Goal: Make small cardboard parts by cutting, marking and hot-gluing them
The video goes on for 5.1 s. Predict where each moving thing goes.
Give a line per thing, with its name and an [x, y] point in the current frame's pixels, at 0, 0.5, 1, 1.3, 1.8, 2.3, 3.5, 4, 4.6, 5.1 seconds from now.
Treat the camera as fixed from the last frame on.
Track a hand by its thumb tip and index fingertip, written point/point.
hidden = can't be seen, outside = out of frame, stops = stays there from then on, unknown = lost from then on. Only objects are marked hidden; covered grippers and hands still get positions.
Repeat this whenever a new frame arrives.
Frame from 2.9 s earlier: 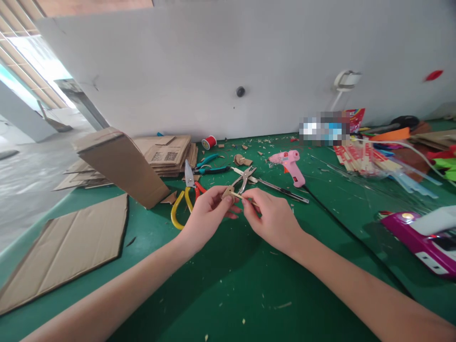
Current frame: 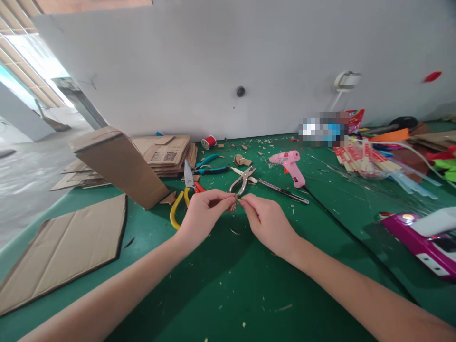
small folded cardboard piece: [233, 204] [234, 213] [232, 211] [235, 212] [235, 214] [236, 219] [217, 197] [217, 186] [209, 177] [210, 181]
thin wooden stick: [239, 200] [240, 209] [238, 206] [240, 208] [241, 209] [243, 214] hidden hidden hidden hidden
silver metal hole punch pliers: [243, 179] [243, 179] [243, 179] [243, 179] [243, 179] [243, 179] [243, 179] [245, 176] [242, 188] [241, 196]
left hand: [235, 198]/[237, 201] [235, 204]/[236, 212] [236, 203]/[235, 211] [236, 202]/[234, 211] [237, 203]/[235, 213] [241, 209]/[238, 218] [223, 183]/[218, 190] [224, 189]/[223, 185] [216, 176]/[213, 175] [219, 174]/[216, 179]
right hand: [243, 202]/[240, 212] [241, 208]/[247, 221] [241, 208]/[245, 221] [250, 210]/[248, 217] [241, 207]/[252, 222] [241, 211]/[252, 224] [238, 195]/[236, 178] [234, 191]/[238, 186] [255, 210]/[239, 200] [247, 181]/[239, 214]

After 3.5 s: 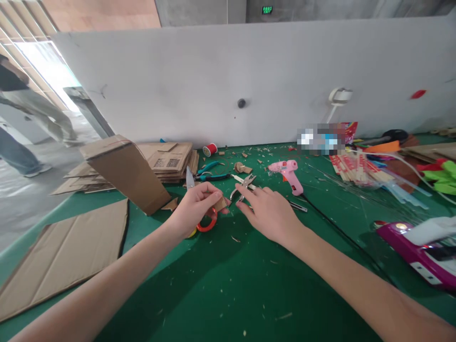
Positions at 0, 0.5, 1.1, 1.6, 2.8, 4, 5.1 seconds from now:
small folded cardboard piece: [221, 204] [220, 193] [214, 185] [216, 189] [217, 193] [220, 195] [222, 202]
silver metal hole punch pliers: [244, 184] [247, 184] [246, 197] [245, 204] [241, 206] [242, 201] [246, 206]
left hand: [227, 191]/[222, 198] [227, 196]/[226, 192] [221, 184]/[218, 183] [224, 183]/[220, 187] [222, 186]/[219, 192] [223, 195]/[227, 191] [224, 199]/[224, 199]
right hand: [241, 203]/[239, 186] [236, 198]/[240, 193] [257, 218]/[242, 208] [249, 190]/[242, 221] [245, 194]/[238, 221] [245, 208]/[254, 203] [243, 212]/[259, 209]

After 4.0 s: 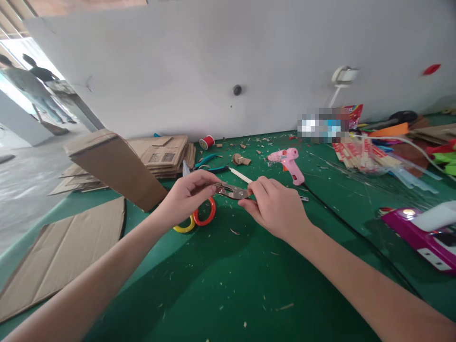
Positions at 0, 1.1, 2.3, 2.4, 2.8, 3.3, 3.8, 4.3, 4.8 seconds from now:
small folded cardboard piece: [214, 188] [217, 195] [216, 205] [216, 204] [219, 197] [220, 196] [218, 196] [217, 194] [200, 185]
silver metal hole punch pliers: [237, 193] [240, 198] [238, 206] [238, 204] [238, 200] [239, 199] [239, 198] [239, 197] [245, 176]
left hand: [217, 188]/[222, 183] [218, 192]/[218, 192] [215, 202]/[214, 200] [217, 200]/[214, 198] [222, 192]/[220, 193] [222, 187]/[224, 191] [221, 189]/[221, 191] [219, 185]/[219, 190] [214, 186]/[214, 183]
right hand: [242, 200]/[251, 194] [239, 205]/[256, 201] [236, 211]/[252, 204] [236, 210]/[252, 203] [236, 207]/[252, 201] [237, 204]/[253, 200] [237, 204]/[253, 199] [238, 203]/[254, 199] [245, 187]/[247, 191]

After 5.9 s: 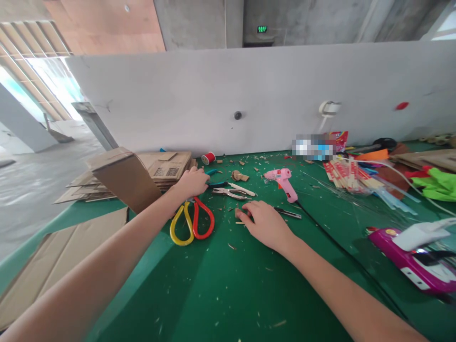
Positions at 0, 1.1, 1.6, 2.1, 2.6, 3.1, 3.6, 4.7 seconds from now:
teal-handled cutting pliers: [212, 180] [248, 193] [251, 189] [256, 195] [248, 200] [247, 200] [247, 200] [245, 203]
left hand: [208, 184]/[210, 182] [240, 187]/[251, 186] [229, 219]/[228, 212] [239, 216]/[231, 220] [237, 221]/[231, 223] stops
right hand: [240, 210]/[244, 217] [243, 201]/[243, 196] [249, 194]/[248, 194] [251, 199]/[250, 201] [245, 205]/[243, 207] [244, 206]/[243, 207] stops

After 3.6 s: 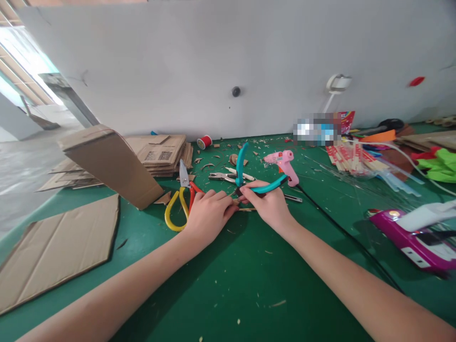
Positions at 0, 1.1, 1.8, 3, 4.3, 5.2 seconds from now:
small folded cardboard piece: [235, 202] [235, 203] [229, 202] [178, 177] [209, 193] [202, 190]
teal-handled cutting pliers: [247, 182] [244, 185] [259, 169] [214, 163] stops
scissors with red and yellow handles: [185, 190] [185, 190] hidden [189, 184] [226, 208] [270, 224]
left hand: [236, 206]/[229, 209] [236, 206]/[230, 208] [227, 204]/[231, 197] [194, 179]/[184, 177] [238, 204]/[222, 200] [212, 191]/[216, 192]
right hand: [243, 189]/[242, 191] [240, 191]/[240, 194] [252, 177]/[252, 181] [209, 185]/[209, 182] [241, 176]/[232, 188] [222, 184]/[230, 194]

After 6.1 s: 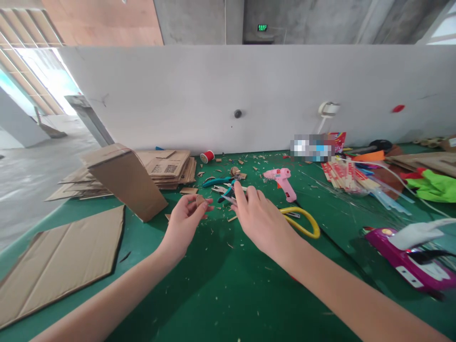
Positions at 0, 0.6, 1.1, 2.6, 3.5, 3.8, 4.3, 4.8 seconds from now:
small folded cardboard piece: [199, 200] [208, 204] [212, 179] [216, 171] [218, 180] stops
scissors with red and yellow handles: [274, 215] [270, 226] [264, 219] [250, 219] [242, 226] stops
left hand: [210, 201]/[204, 200] [217, 207]/[215, 206] [222, 179]/[220, 178] [218, 174]/[221, 165] [217, 182]/[223, 170] [218, 184]/[225, 170] [217, 179]/[220, 169] [215, 178]/[219, 169]
right hand: [235, 204]/[234, 184] [221, 210]/[234, 215] [223, 184]/[230, 190] [218, 175]/[226, 182] [216, 175]/[217, 185] stops

